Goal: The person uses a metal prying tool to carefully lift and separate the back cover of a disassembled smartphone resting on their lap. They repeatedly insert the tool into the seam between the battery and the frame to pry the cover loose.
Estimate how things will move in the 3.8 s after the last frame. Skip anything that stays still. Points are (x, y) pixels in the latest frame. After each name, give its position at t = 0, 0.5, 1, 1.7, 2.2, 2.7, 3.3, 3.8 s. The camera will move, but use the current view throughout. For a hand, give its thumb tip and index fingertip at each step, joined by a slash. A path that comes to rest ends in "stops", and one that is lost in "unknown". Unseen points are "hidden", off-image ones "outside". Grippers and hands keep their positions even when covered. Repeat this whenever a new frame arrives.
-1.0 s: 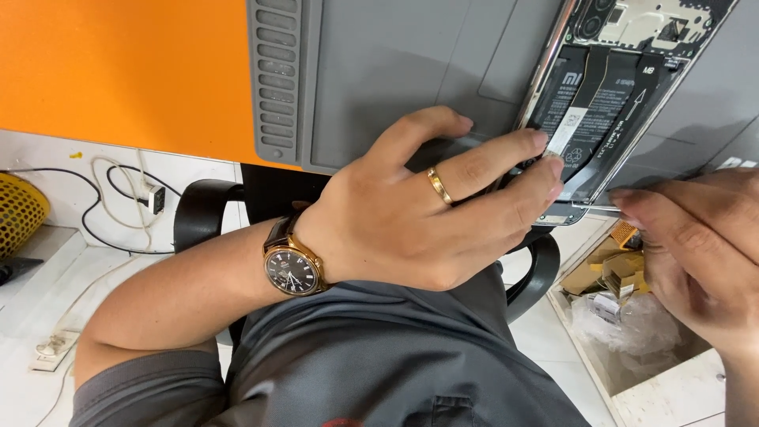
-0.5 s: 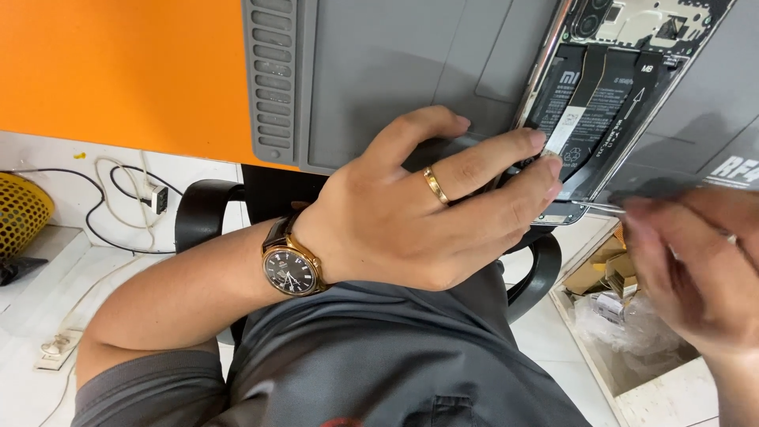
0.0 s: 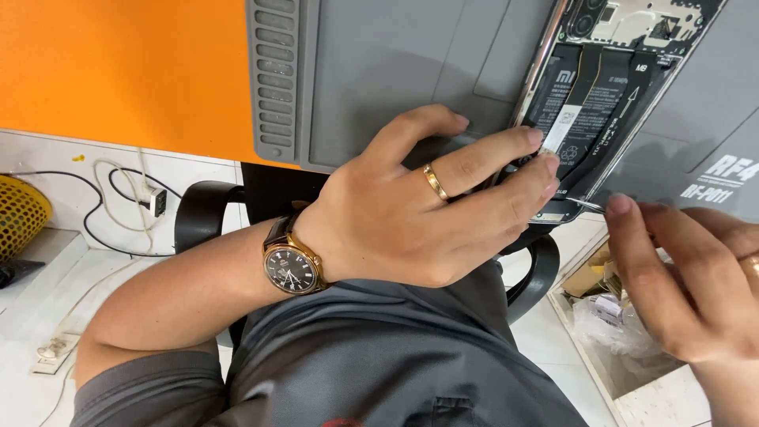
right hand: (628, 208)/(616, 200) (638, 204)/(616, 197) (652, 209)/(626, 184) (631, 210)/(622, 197) (632, 218)/(621, 203) (630, 209)/(619, 194) (605, 210)/(616, 200) (569, 214)/(598, 189)

